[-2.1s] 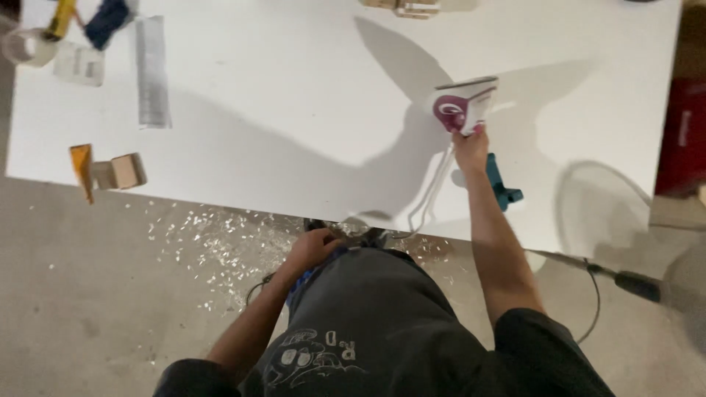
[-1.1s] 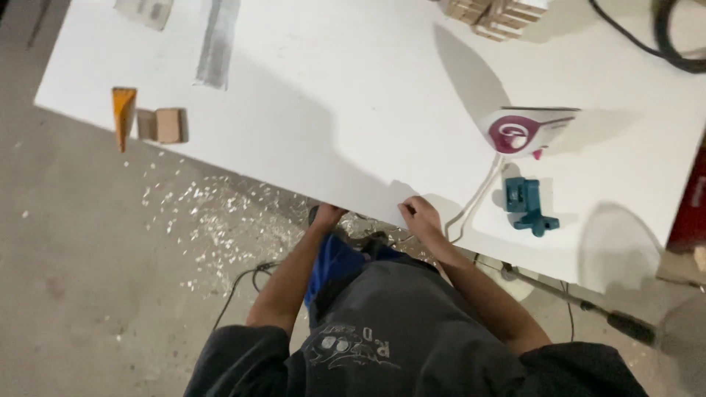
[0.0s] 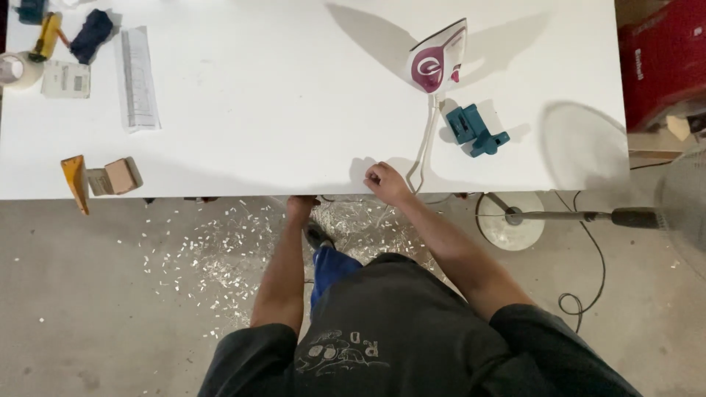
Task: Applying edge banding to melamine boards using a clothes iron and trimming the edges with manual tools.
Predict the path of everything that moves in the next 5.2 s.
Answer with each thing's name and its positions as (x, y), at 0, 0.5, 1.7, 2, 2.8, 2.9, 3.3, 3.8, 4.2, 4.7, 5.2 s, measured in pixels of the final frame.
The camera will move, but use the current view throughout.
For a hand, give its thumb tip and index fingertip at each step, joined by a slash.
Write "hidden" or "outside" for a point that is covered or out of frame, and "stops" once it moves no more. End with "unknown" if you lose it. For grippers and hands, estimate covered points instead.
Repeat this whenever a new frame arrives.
white power cord with plug: (417, 176) (324, 240) (457, 275) (409, 256) (310, 220) (295, 228) (220, 262) (148, 284) (75, 306) (183, 297) (217, 289)
left hand: (321, 200)/(313, 201) (292, 257)/(293, 266) (405, 259)/(400, 247) (401, 265)/(396, 252) (309, 229)/(303, 220) (291, 240)/(281, 231) (187, 278)/(162, 275) outside outside (217, 371)/(176, 345) (248, 303)/(207, 278)
right hand: (366, 182)/(367, 176) (371, 183)/(371, 178) (400, 254)/(396, 237) (424, 221)/(422, 208) (367, 220)/(363, 215) (359, 223)/(357, 218) (338, 238)/(340, 231) (291, 253)/(292, 257) (295, 221)/(292, 221) (231, 218)/(231, 218) (254, 233)/(257, 233)

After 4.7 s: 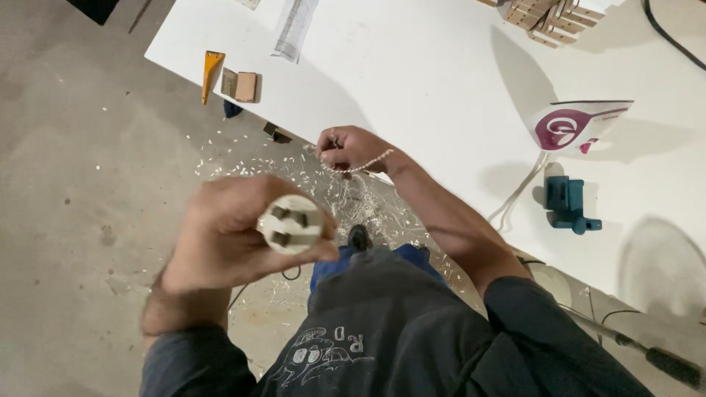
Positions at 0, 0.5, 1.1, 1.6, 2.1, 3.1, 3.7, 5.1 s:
white power cord with plug: (325, 193) (346, 205) (320, 175) (341, 137) (336, 177) (409, 151) (436, 156) (405, 140)
left hand: (333, 264)/(313, 226) (364, 227)/(344, 189) (344, 147)/(304, 125) (341, 72)/(303, 64) (306, 218)/(228, 162) (283, 12)/outside (431, 125)/(442, 139) (402, 68)/(399, 85)
right hand: (323, 158)/(322, 158) (326, 182)/(327, 183) (348, 196)/(344, 194) (312, 247)/(314, 246) (444, 243)/(450, 238) (447, 216)/(445, 225) (442, 191)/(431, 182) (446, 210)/(442, 212)

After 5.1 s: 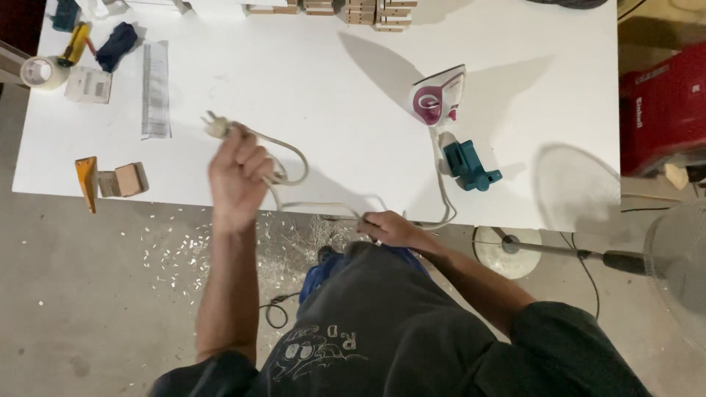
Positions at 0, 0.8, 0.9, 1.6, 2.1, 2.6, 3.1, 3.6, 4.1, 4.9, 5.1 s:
white and purple clothes iron: (438, 98) (438, 98) (438, 98) (438, 98) (440, 91) (502, 60) (633, 36) (619, 38) (619, 18) stops
white power cord with plug: (285, 182) (337, 181) (334, 182) (358, 183) (354, 167) (364, 132) (470, 71) (472, 76) (504, 65) (530, 77) (516, 90)
left hand: (235, 129)/(239, 145) (336, 161)/(336, 169) (334, 156)/(332, 169) (385, 196)/(366, 168) (360, 179)/(358, 178) (375, 145)/(369, 142) (464, 91)/(469, 79) (474, 92)/(471, 84) (499, 72)/(496, 72) (523, 80)/(521, 80) (514, 82)/(519, 88)
right hand: (361, 221)/(361, 224) (356, 195)/(357, 184) (362, 198)/(362, 184) (372, 177)/(372, 173) (424, 131)/(443, 118) (471, 90)/(480, 94) (576, 59)/(587, 60) (570, 64)/(582, 60) (571, 40)/(584, 37) (554, 58)/(541, 69) (575, 46)/(587, 46)

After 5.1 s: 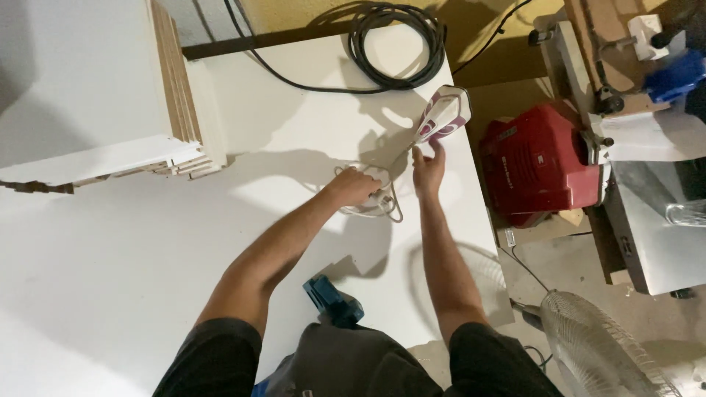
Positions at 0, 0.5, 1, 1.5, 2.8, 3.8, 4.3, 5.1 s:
white and purple clothes iron: (442, 115) (399, 151) (108, 330) outside outside outside outside outside
white power cord with plug: (373, 196) (326, 231) outside outside outside outside outside outside
left hand: (368, 189)/(376, 192) (314, 230)/(322, 224) outside outside outside outside outside outside
right hand: (412, 145)/(428, 138) (366, 181)/(369, 174) (130, 354)/(140, 352) outside outside outside outside outside

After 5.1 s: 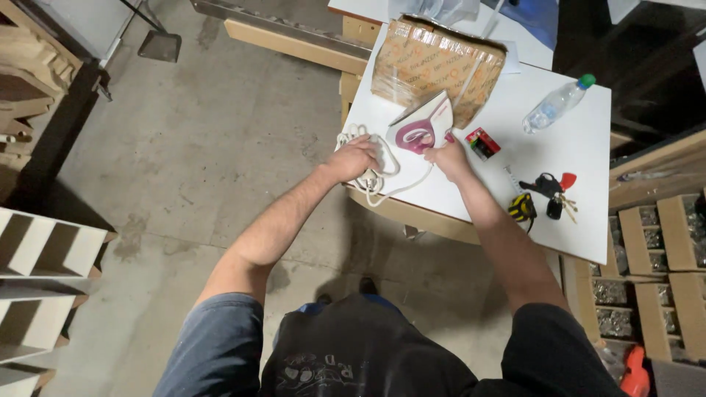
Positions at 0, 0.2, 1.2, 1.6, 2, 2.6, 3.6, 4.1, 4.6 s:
white and purple clothes iron: (422, 126) (423, 124) (390, 104) (386, 104) (381, 104) (389, 98) hidden hidden hidden
white power cord with plug: (372, 168) (372, 169) (416, 167) (414, 165) (410, 158) (419, 154) hidden hidden hidden
left hand: (374, 170)/(378, 171) (375, 173)/(377, 168) (421, 176)/(420, 171) (422, 198)/(425, 174) (426, 190)/(428, 167) (358, 257)/(354, 258) outside outside outside
right hand: (425, 152)/(429, 143) (428, 149)/(431, 141) (405, 134)/(405, 129) (398, 123)/(405, 114) (395, 124)/(402, 109) (376, 192)/(372, 197) outside outside unknown

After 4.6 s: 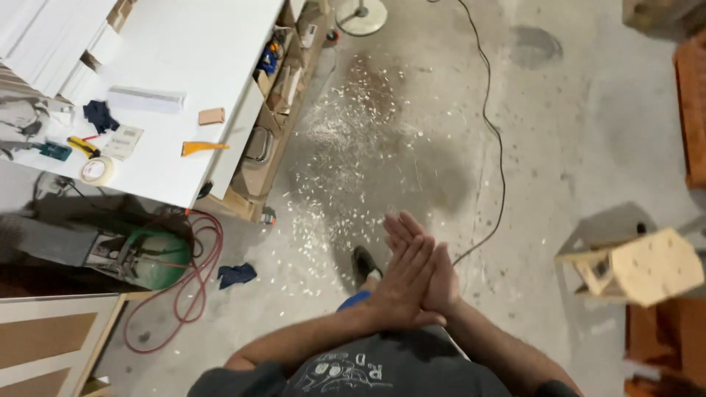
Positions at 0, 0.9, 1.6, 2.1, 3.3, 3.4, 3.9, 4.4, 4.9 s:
teal edge banding end cutter: hidden outside outside outside (223, 15) (216, 27) (194, 57) (200, 57) (199, 52)
teal edge trimmer half: hidden outside outside outside (210, 21) (201, 34) (182, 67) (187, 74) (187, 75)
teal edge trimmer half: (55, 151) (55, 151) (55, 151) (55, 151) (55, 151) (55, 151) (55, 151) (59, 164) (61, 125)
left hand: (439, 332)/(438, 257) outside outside outside/(240, 2) (222, 25)/(227, 35) (208, 49)/(212, 59) (81, 145)/(81, 155) (71, 161)/(62, 175) (74, 116)/(71, 136)
right hand: (440, 246)/(400, 222) (341, 22)/(330, 6) outside outside (221, 23)/(213, 26) (213, 36)/(204, 37) (195, 67)/(186, 62) (204, 77)/(188, 75) (199, 78)/(194, 73)

